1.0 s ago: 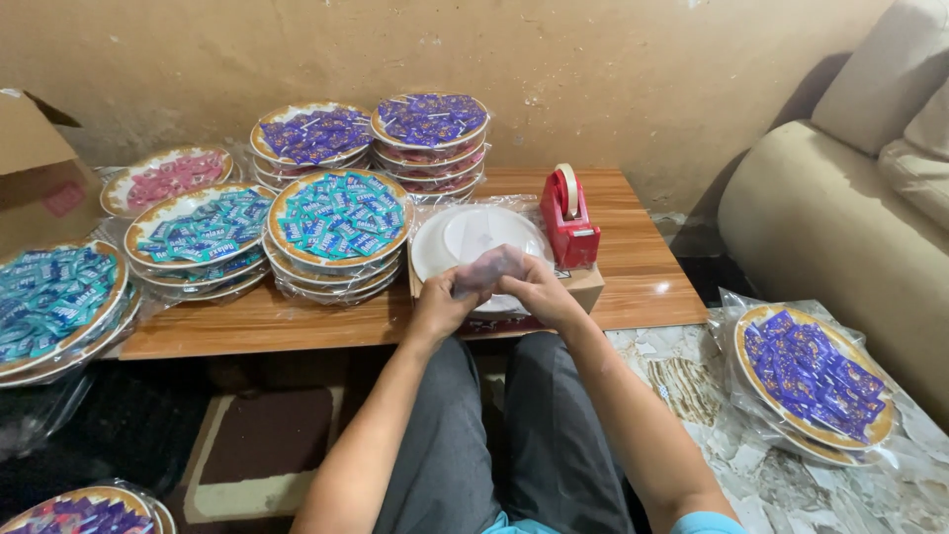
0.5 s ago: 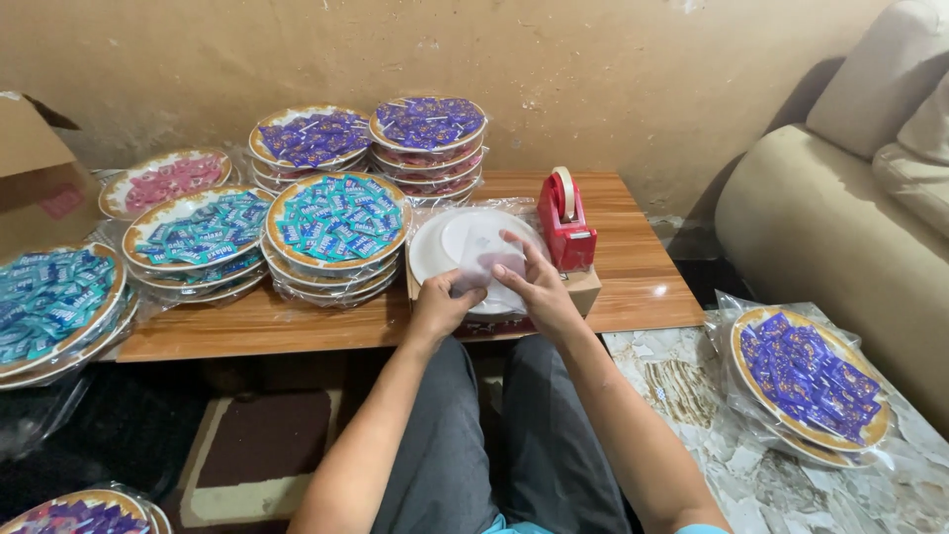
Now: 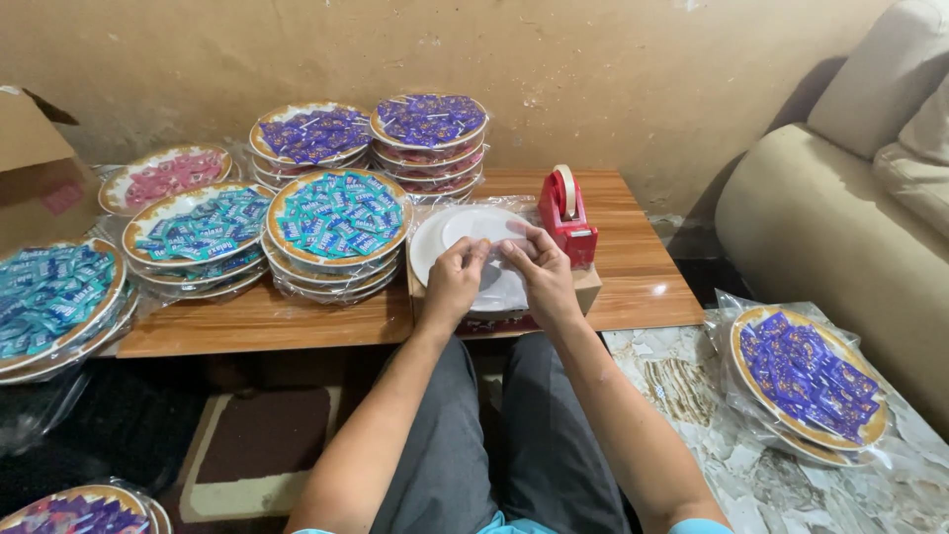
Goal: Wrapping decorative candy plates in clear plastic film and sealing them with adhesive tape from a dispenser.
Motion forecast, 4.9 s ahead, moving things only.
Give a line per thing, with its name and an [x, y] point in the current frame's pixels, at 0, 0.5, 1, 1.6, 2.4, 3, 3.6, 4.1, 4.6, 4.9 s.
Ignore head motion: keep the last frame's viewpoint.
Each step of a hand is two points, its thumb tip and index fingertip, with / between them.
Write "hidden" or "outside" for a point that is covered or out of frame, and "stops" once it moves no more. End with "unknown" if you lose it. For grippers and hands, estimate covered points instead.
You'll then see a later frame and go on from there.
left hand: [489, 239]/[493, 253] [470, 246]/[489, 249] [485, 273]/[494, 252] [487, 259]/[482, 266] [490, 285]/[489, 261] [478, 266]/[482, 264] [477, 300]/[478, 267] [471, 278]/[462, 282] [476, 285]/[477, 279] [475, 273]/[472, 277]
right hand: [504, 244]/[511, 220] [515, 232]/[524, 224] [506, 278]/[502, 244] [508, 261]/[503, 254] [514, 286]/[510, 263] [513, 275]/[514, 270] [514, 297]/[510, 265] [514, 292]/[511, 270] [509, 282]/[511, 277] [508, 281]/[509, 277]

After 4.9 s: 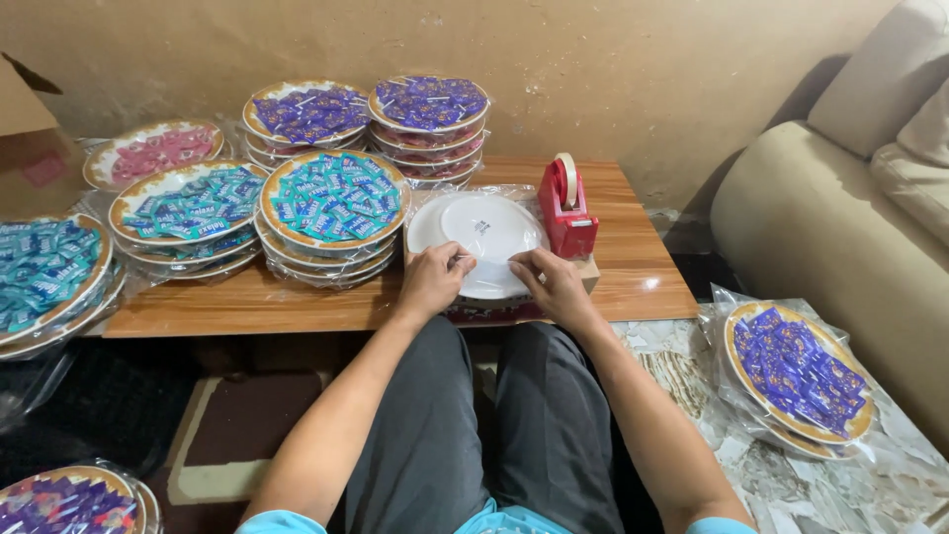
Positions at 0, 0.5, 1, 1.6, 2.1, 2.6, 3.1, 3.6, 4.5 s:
left hand: [478, 259]/[474, 263] [473, 253]/[468, 268] [473, 257]/[464, 269] [492, 262]/[478, 251] [490, 255]/[479, 253] stops
right hand: [511, 268]/[512, 264] [514, 276]/[521, 265] [515, 262]/[520, 258] [512, 258]/[520, 258] [503, 253]/[518, 252] [511, 250]/[525, 247] [585, 216]/[592, 219] [585, 215]/[588, 220] [592, 228]/[591, 233]

